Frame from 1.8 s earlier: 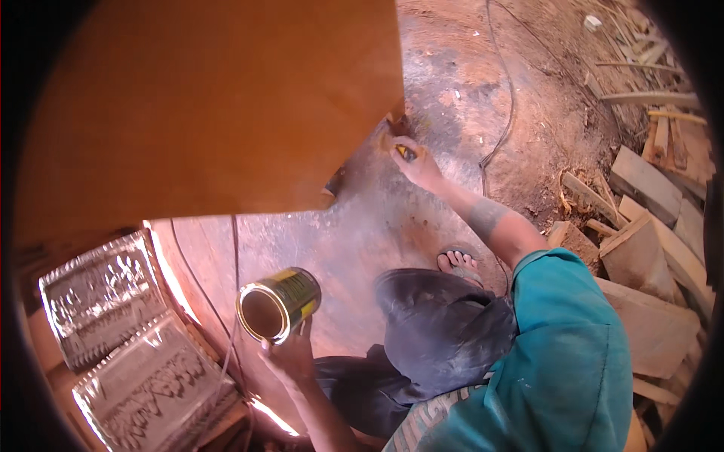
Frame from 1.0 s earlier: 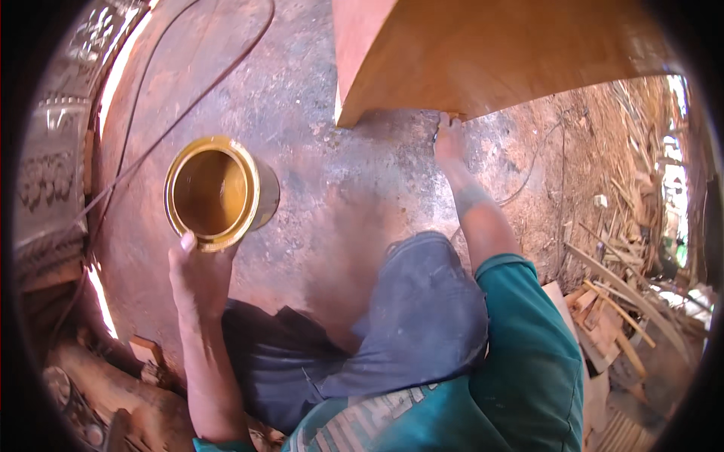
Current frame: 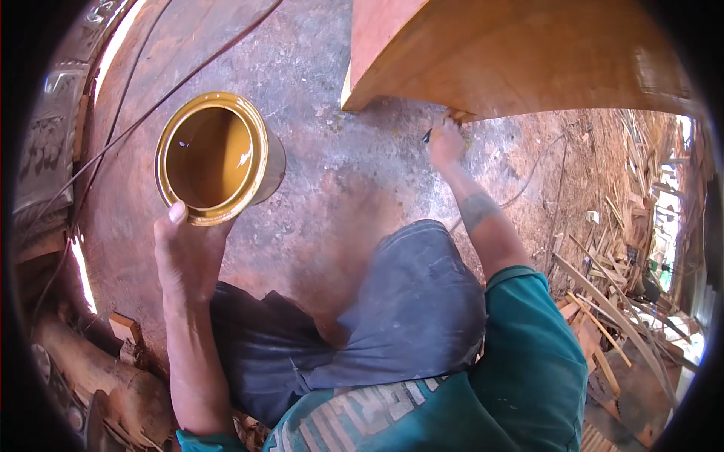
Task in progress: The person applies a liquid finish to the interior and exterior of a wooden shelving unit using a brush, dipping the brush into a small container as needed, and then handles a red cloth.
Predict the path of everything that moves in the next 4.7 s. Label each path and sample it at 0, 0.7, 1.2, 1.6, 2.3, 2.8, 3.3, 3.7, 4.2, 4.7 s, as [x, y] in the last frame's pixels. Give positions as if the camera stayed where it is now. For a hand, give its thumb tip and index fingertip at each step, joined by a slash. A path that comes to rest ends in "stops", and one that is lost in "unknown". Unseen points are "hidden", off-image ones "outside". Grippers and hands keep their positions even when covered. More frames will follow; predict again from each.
open yellow and black tin can of finish: [219, 159] [238, 148] [237, 151] [237, 146] [237, 107] [238, 104] [239, 106] [223, 112] [223, 121] [232, 120]
paintbrush with yellow and black handle: [439, 129] [435, 129] [440, 131] [415, 122] [387, 111] [388, 106] [389, 103] [396, 102] [390, 104] [387, 147]
left hand: [167, 201]/[204, 161] [182, 190]/[218, 149] [179, 191]/[214, 149] [182, 182]/[218, 133] [189, 132]/[228, 99] [183, 136]/[231, 98] [185, 133]/[237, 93] [172, 145]/[218, 105] [174, 155]/[215, 113] [163, 149]/[215, 100]
right hand: [434, 136]/[440, 123] [430, 126]/[434, 122] [432, 139]/[437, 130] [431, 127]/[427, 126] [398, 105]/[389, 105] [406, 104]/[399, 103] [405, 98]/[397, 101] [396, 101]/[392, 104] [392, 105]/[389, 105] [391, 142]/[386, 139]

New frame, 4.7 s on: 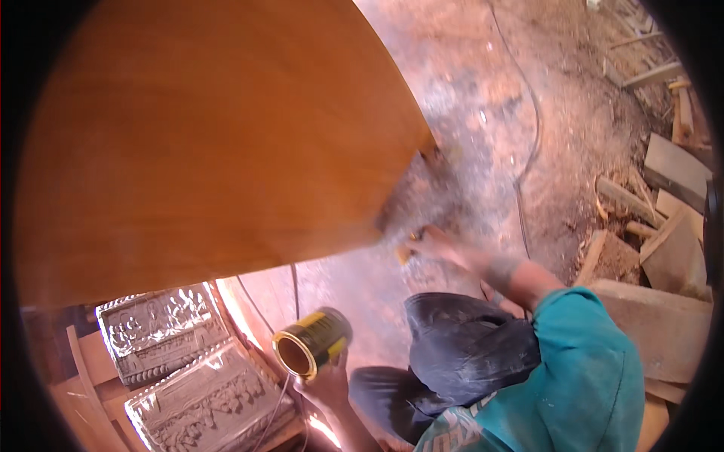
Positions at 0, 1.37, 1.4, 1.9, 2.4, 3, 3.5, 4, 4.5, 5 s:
open yellow and black tin can of finish: [312, 342] hidden hidden hidden hidden hidden hidden hidden outside outside
paintbrush with yellow and black handle: [411, 243] hidden hidden [695, 224] [693, 198] hidden outside outside outside outside
right hand: [406, 241]/[407, 237] [607, 313]/[604, 276] [627, 298]/[622, 267] [693, 231]/[689, 222] [693, 202]/[690, 209] unknown

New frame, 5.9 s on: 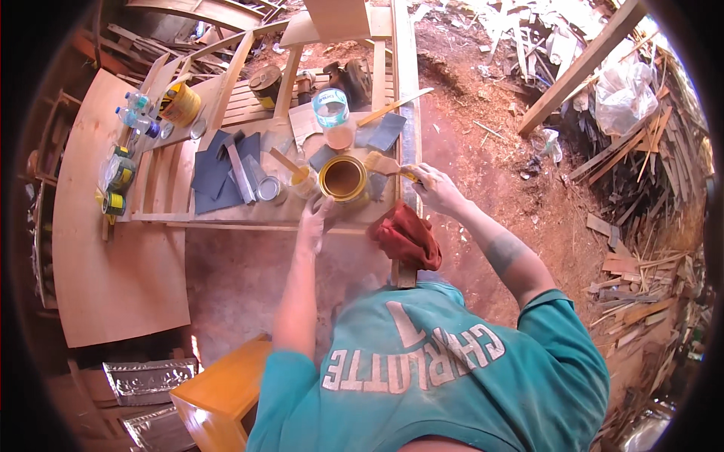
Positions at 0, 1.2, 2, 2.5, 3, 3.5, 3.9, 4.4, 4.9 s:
paintbrush with yellow and black handle: [398, 169] [364, 171] stops
red cloth: [405, 237] [405, 235] [597, 320] [601, 349] [559, 387] [606, 359] [597, 359] [596, 321] [586, 310]
left hand: [330, 199]/[324, 193] [361, 274]/[358, 267] [342, 326]/[338, 322] [399, 336]/[391, 330] [484, 338]/[482, 326] [585, 351]/[600, 333] [610, 338]/[616, 332] [565, 301]/[563, 289] [579, 294]/[571, 285]
right hand: [416, 184]/[407, 168] [430, 237]/[436, 228] [594, 333]/[597, 330] [622, 357]/[622, 356] [586, 373]/[582, 371] [625, 360]/[623, 354] [614, 343]/[629, 321] [638, 312]/[639, 302] [634, 297]/[632, 290]

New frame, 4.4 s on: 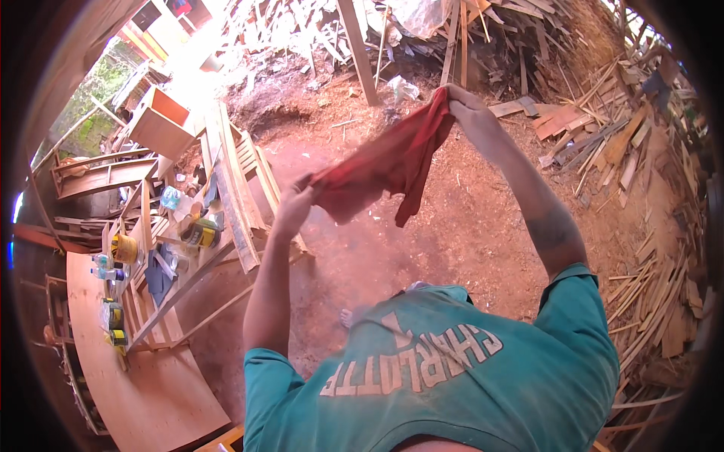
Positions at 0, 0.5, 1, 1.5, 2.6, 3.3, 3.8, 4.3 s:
red cloth: [390, 162] [359, 165] [366, 189] [325, 292] outside [280, 448] [255, 409] [321, 379]
left hand: [328, 181]/[332, 174] [294, 163]/[298, 166] [324, 175]/[356, 174] [307, 288]/[313, 273] outside outside outside [327, 438]/[317, 433]
right hand: [446, 101]/[431, 94] [464, 102]/[452, 100] [396, 187]/[378, 177] [378, 268]/[360, 244] outside [228, 421]/[235, 417] [209, 321]/[212, 334] [304, 313]/[298, 315]

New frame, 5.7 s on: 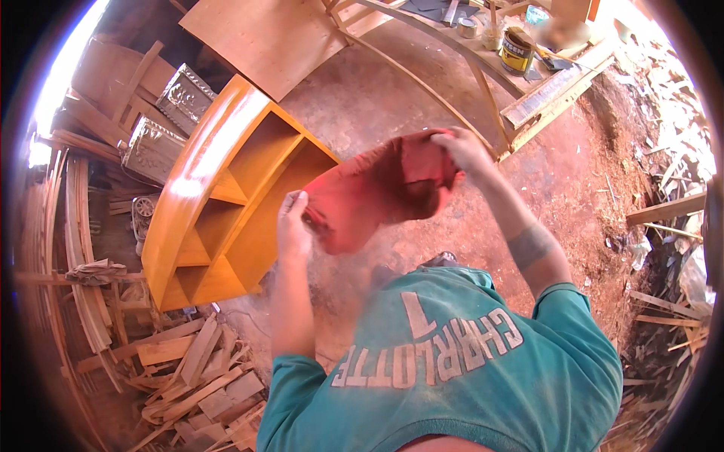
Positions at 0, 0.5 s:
red cloth: [379, 186] [354, 227]
left hand: [301, 197]/[306, 196] [322, 220]/[331, 212]
right hand: [430, 145]/[428, 147] [391, 272]/[380, 260]

